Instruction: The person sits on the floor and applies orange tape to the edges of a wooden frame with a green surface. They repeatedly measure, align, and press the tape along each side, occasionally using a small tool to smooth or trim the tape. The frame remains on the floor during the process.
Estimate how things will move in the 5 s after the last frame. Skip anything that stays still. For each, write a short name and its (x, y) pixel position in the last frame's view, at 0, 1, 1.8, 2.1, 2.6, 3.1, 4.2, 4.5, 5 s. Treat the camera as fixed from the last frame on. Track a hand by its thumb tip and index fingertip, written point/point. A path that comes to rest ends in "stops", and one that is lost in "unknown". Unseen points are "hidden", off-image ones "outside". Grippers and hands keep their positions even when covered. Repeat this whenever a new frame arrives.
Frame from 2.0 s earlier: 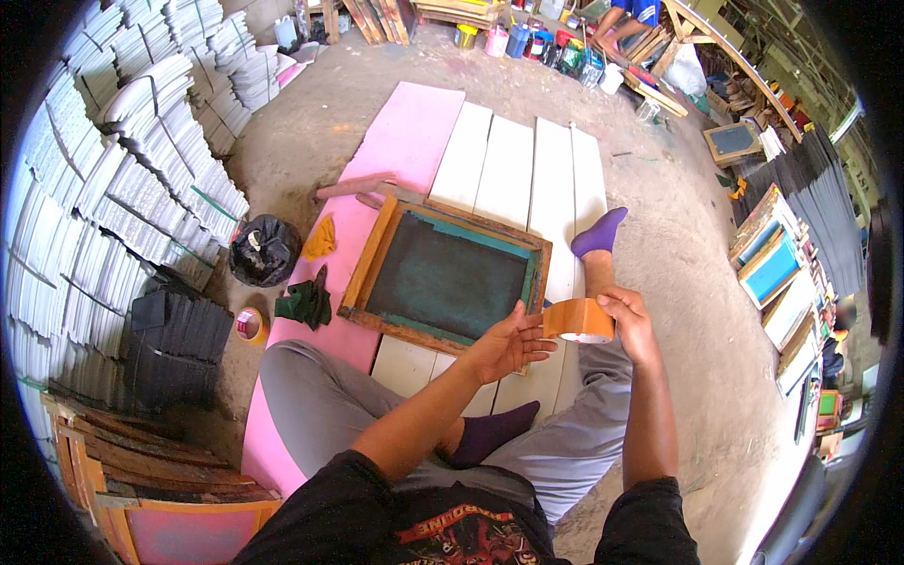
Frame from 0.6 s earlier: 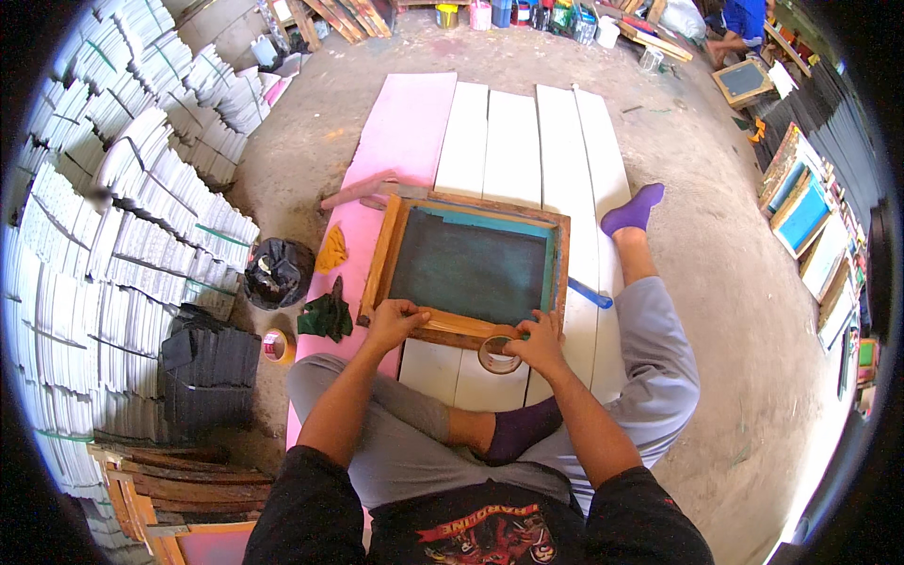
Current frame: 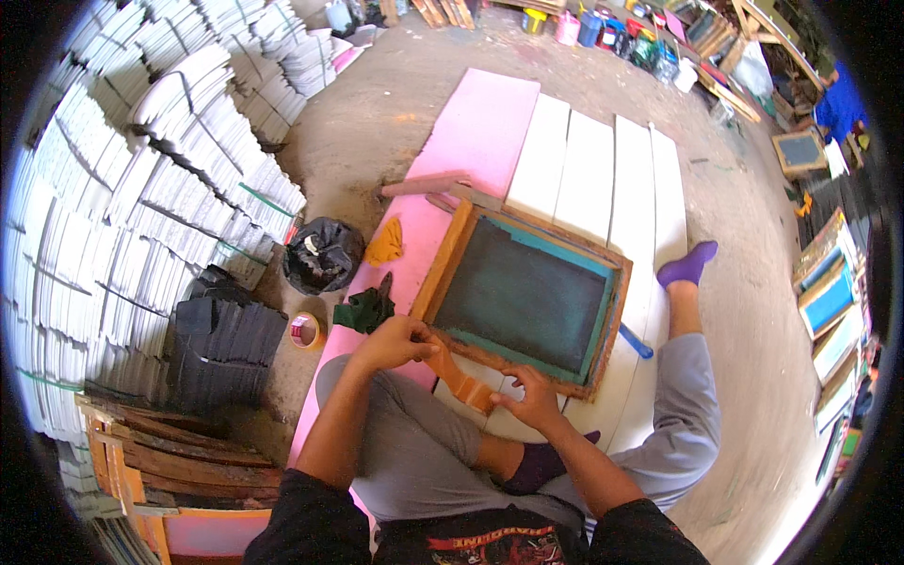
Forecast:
orange-brown tape roll: (476, 394) (464, 385) (465, 385) (465, 386) (468, 389) (469, 389) (484, 380) (555, 366) (584, 401)
black pliers: (386, 285) (386, 285) (386, 285) (386, 285) (398, 266) (380, 204) stops
red-handled screwdriver: (439, 203) hidden (389, 204) (386, 216) stops
left hand: (436, 349)/(428, 347) (451, 330)/(444, 327) (449, 334)/(447, 327) (449, 339)/(447, 337) (450, 337)/(449, 333) (445, 338)/(447, 332) (444, 315)/(436, 316) (439, 304)/(434, 308) (443, 324)/(436, 329)
right hand: (491, 393)/(506, 370) (432, 219)/(436, 213) (405, 205)/(415, 200) (410, 275)/(396, 262) (437, 257)/(426, 249) (435, 199)/(438, 187) (472, 398)/(490, 375) (542, 384)/(554, 350) (595, 397)/(600, 380)

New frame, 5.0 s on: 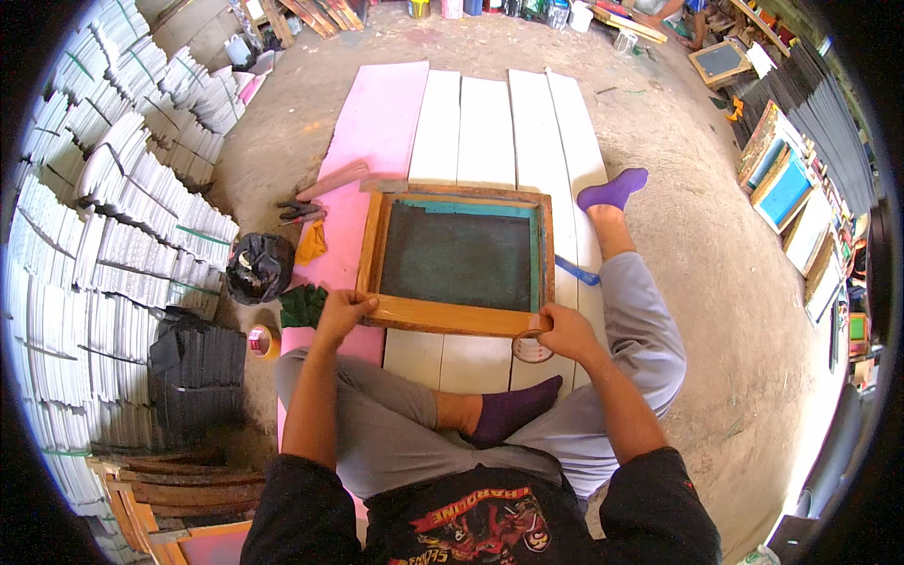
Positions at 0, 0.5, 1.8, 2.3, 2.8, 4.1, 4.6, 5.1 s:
orange-brown tape roll: (533, 342) (528, 336) (568, 307) (575, 292) stops
right hand: (543, 336)/(545, 318) (536, 337)/(545, 324) (567, 310)/(573, 303) (563, 299)/(573, 301) (568, 317)/(576, 309) (524, 323)/(549, 284) (541, 296)/(556, 276) (575, 268)/(578, 261)

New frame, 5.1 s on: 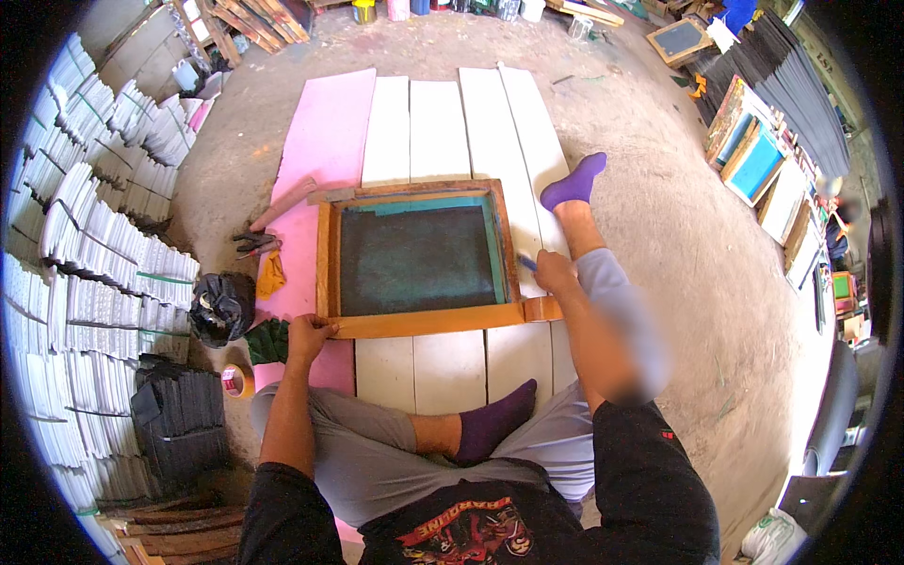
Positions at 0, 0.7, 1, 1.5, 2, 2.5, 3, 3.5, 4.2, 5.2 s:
orange-brown tape roll: (542, 308) (542, 308) (542, 308) (542, 308) (542, 308) (542, 308) (542, 308) (542, 308) (544, 312) (545, 236)
blue utility knife: (528, 263) (524, 323) (519, 312) (517, 312) (516, 320) (519, 329) (519, 342) (548, 236) (551, 244) (551, 244)
right hand: (541, 268)/(543, 260) (522, 335)/(528, 312) (518, 335)/(521, 307) (515, 335)/(519, 309) (516, 341)/(518, 315) (518, 349)/(520, 326) (521, 357)/(522, 334) (544, 258)/(550, 231) (536, 322)/(546, 311) (502, 298)/(505, 288)

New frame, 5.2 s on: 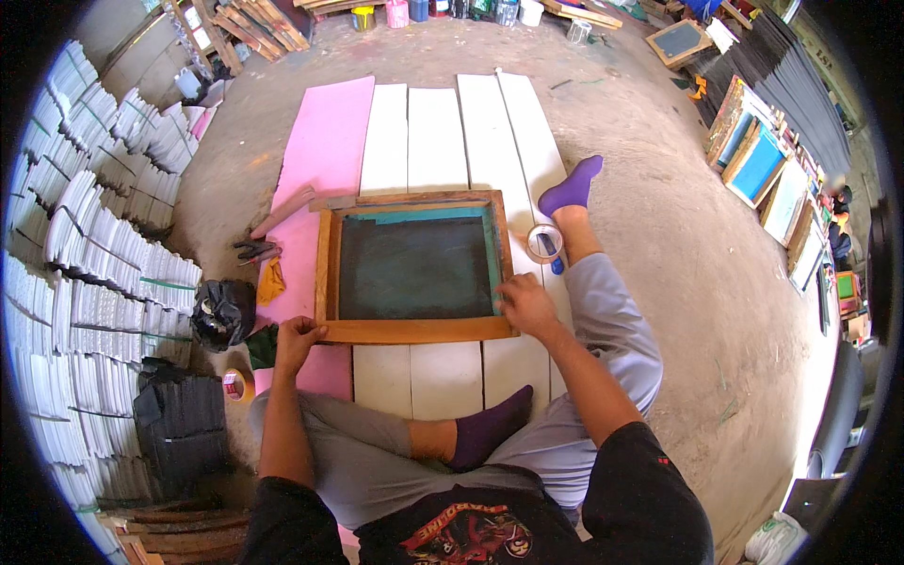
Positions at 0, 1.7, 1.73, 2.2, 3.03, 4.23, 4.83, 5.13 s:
strip of orange tape: (417, 331) (413, 316) (415, 315) (415, 310) (412, 315) (415, 317) (420, 333) (421, 335)
right hand: (502, 304)/(505, 294) (517, 303)/(518, 302) (518, 304)/(518, 302) (516, 300)/(520, 291) (516, 309)/(514, 300) (519, 309)/(514, 304) (522, 326)/(515, 322) (518, 332)/(517, 331)

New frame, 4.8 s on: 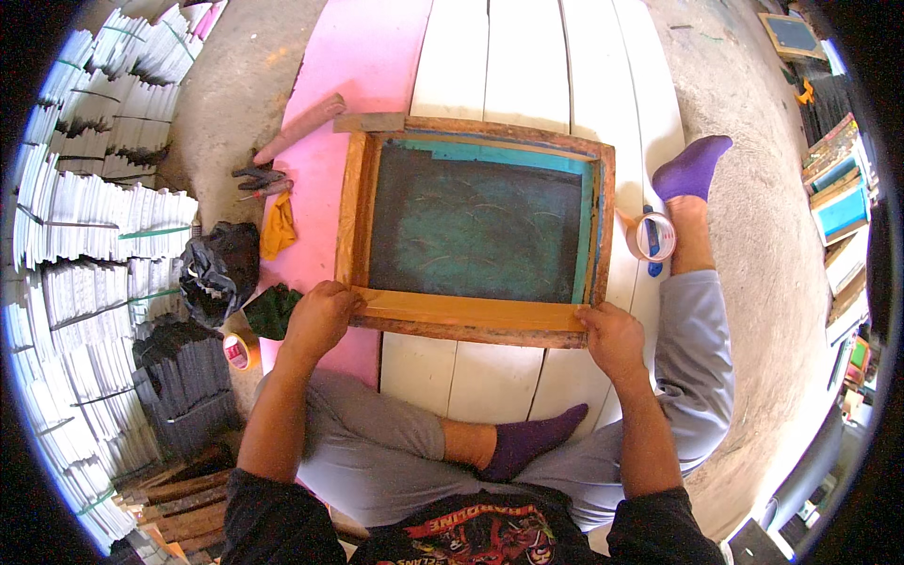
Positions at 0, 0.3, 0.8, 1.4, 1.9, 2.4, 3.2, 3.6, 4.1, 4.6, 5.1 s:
left hand: (353, 306)/(357, 299) (354, 308)/(356, 304) (350, 306)/(356, 299) (351, 307)/(355, 307) (350, 307)/(350, 308) (350, 308)/(349, 311) (352, 306)/(353, 307) (354, 305)/(353, 307) (358, 302)/(357, 306) (361, 299)/(360, 301) (361, 289)/(358, 289)
right hand: (592, 323)/(585, 315) (586, 329)/(584, 324) (586, 328)/(582, 320) (585, 327)/(582, 321) (583, 333)/(583, 330) (582, 335)/(583, 333) (579, 330)/(582, 334) (582, 330)/(583, 332) (579, 327)/(582, 332) (579, 321)/(582, 324) (579, 308)/(581, 309)

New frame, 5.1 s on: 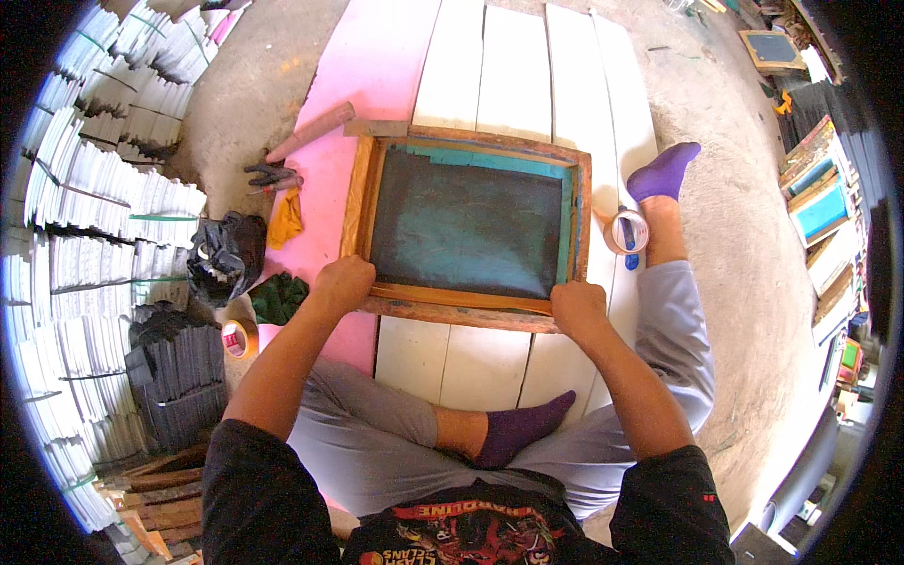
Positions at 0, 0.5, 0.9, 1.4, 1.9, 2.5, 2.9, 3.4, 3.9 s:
left hand: (359, 283)/(356, 284) (381, 286)/(373, 271) (408, 329)/(413, 289) (399, 317)/(401, 288) (392, 317)/(391, 287) (415, 317)/(409, 283) (322, 219)/(319, 219) (339, 213)/(334, 210) (342, 214)/(338, 209)
right hand: (563, 303)/(565, 305) (565, 302)/(564, 284) (522, 336)/(526, 306) (529, 332)/(533, 304) (531, 327)/(539, 308) (474, 331)/(486, 300) (410, 324)/(422, 293) (368, 322)/(381, 290) (376, 326)/(387, 291)

